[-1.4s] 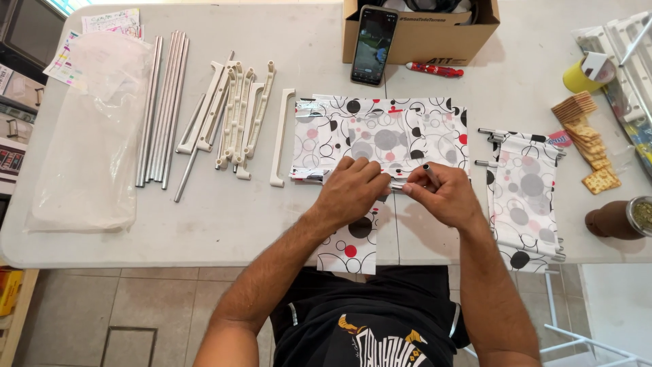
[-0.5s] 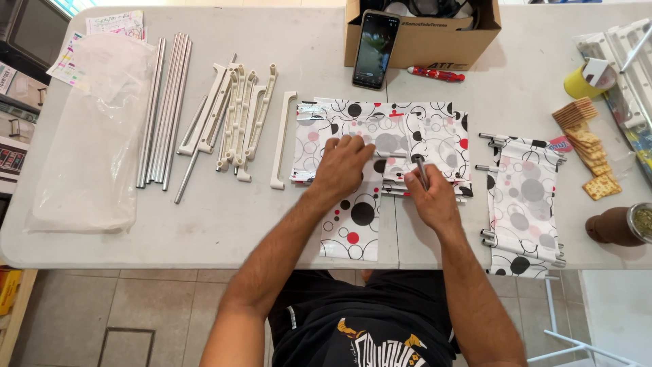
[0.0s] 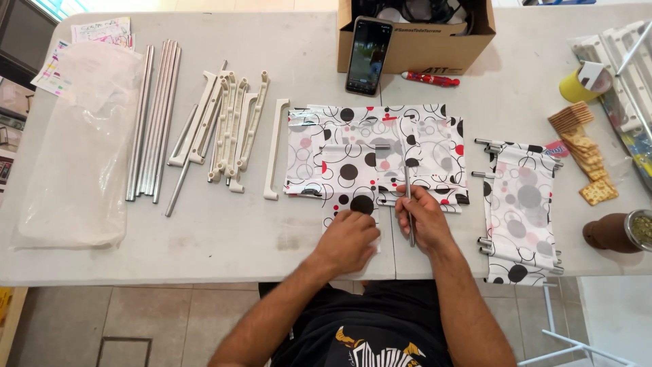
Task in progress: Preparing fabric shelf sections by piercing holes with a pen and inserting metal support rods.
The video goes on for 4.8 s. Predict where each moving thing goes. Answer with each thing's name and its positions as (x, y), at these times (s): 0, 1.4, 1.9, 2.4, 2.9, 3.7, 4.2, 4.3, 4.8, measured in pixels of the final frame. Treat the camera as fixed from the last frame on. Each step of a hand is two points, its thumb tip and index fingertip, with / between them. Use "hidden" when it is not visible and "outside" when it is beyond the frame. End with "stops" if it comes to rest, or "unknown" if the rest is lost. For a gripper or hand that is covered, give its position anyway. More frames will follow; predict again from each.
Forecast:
circle-patterned fabric panel: (351, 194) (350, 190) (350, 191) (350, 191) (350, 190) (349, 188) (354, 181) (354, 177) (356, 176)
short metal rod: (410, 206) (377, 247) (376, 243) (378, 241) (375, 241) (378, 238) (394, 213) (397, 203) (389, 213)
left hand: (372, 242)/(374, 231) (364, 243)/(365, 239) (366, 243)/(365, 239) (366, 243)/(366, 238) (366, 244)/(367, 238) (367, 241)/(365, 240) (362, 222)/(364, 219) (358, 211)/(360, 209) (359, 209)/(363, 206)
right hand: (404, 200)/(397, 189) (381, 253)/(380, 247) (376, 252)/(380, 243) (376, 249)/(384, 243) (376, 253)/(381, 244) (375, 253)/(379, 241) (378, 223)/(383, 214) (393, 214)/(392, 208) (399, 217)/(393, 214)

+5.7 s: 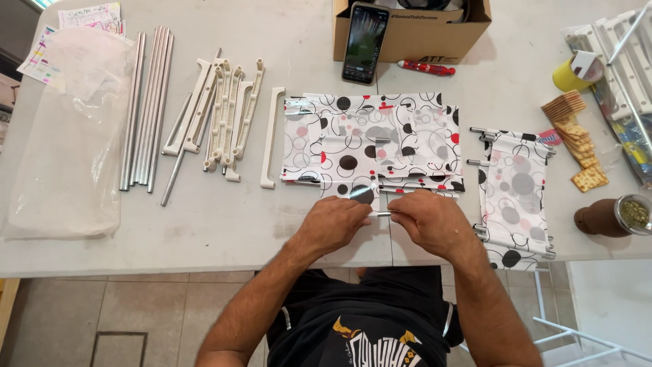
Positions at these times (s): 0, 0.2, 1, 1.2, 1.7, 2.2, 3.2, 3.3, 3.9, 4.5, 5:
circle-patterned fabric panel: (348, 173) (352, 175) (368, 178) (386, 198) (421, 192) (512, 191) (511, 183) stops
short metal rod: (361, 140) (361, 140) (368, 145) (367, 150) (412, 130) (525, 137) hidden hidden hidden hidden hidden
short metal rod: (383, 213) (383, 213) (402, 220) (425, 228) (461, 240) (514, 240) hidden hidden hidden hidden hidden
left hand: (370, 219)/(370, 211) (379, 217)/(376, 213) (398, 214)/(401, 210) (383, 207)/(383, 195) (392, 147)/(393, 140) (477, 156)/(498, 128) (180, 187)/(173, 187) (177, 185)/(174, 188) (207, 137)/(210, 129) (207, 132)/(200, 138) (353, 202)/(354, 219)
right hand: (392, 216)/(388, 209) (383, 221)/(380, 209) (389, 237)/(393, 245) (406, 226)/(412, 247) (445, 235)/(443, 245) (516, 258)/(519, 249) (358, 229)/(359, 225) (357, 228)/(359, 225) (355, 227)/(357, 225) (351, 226)/(353, 224) (359, 204)/(347, 194)

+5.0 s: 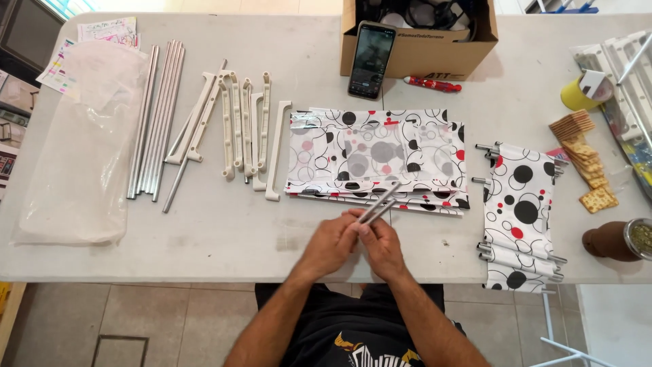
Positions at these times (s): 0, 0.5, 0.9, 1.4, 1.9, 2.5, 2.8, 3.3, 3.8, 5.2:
circle-patterned fabric panel: (375, 152) (380, 153) (376, 155) (375, 149) (375, 150) (387, 151) (383, 194) (376, 202) (375, 199) (389, 211)
short metal rod: (377, 204) (425, 205) (424, 207) (423, 200) (423, 201) (437, 194) (433, 204) (390, 210) (399, 208) (406, 184)
short metal rod: (375, 216) (428, 217) (427, 220) (429, 213) (429, 213) (442, 207) (442, 208) (406, 217) (429, 229) (448, 202)
left hand: (356, 218)/(356, 236) (384, 171)/(384, 160) (408, 170)/(419, 157) (409, 168)/(417, 157) (406, 168)/(411, 156) (405, 183)/(409, 165) (353, 209)/(358, 206) (358, 211)/(366, 195) (352, 199)/(358, 193) (376, 194)/(380, 185)
right hand: (362, 221)/(350, 210) (427, 211)/(412, 211) (425, 215)/(411, 214) (425, 215)/(410, 213) (425, 214)/(410, 213) (430, 214)/(422, 211) (407, 219)/(421, 196) (386, 218)/(394, 224) (415, 228)/(415, 227) (422, 216)/(414, 200)

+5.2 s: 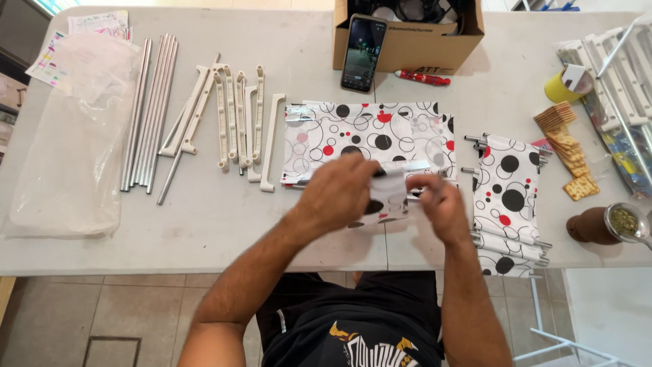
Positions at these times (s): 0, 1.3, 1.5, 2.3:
circle-patterned fabric panel: (383, 196) (337, 163) stops
short metal rod: (399, 170) (342, 135) stops
short metal rod: (440, 189) (383, 203) (390, 192) (389, 196)
left hand: (370, 180)/(374, 173) (367, 214)/(364, 198) (367, 217)/(365, 198) (355, 199)/(358, 191)
right hand: (415, 202)/(407, 188) (376, 215)/(383, 198) (375, 210)/(380, 196) (397, 200)/(393, 195)

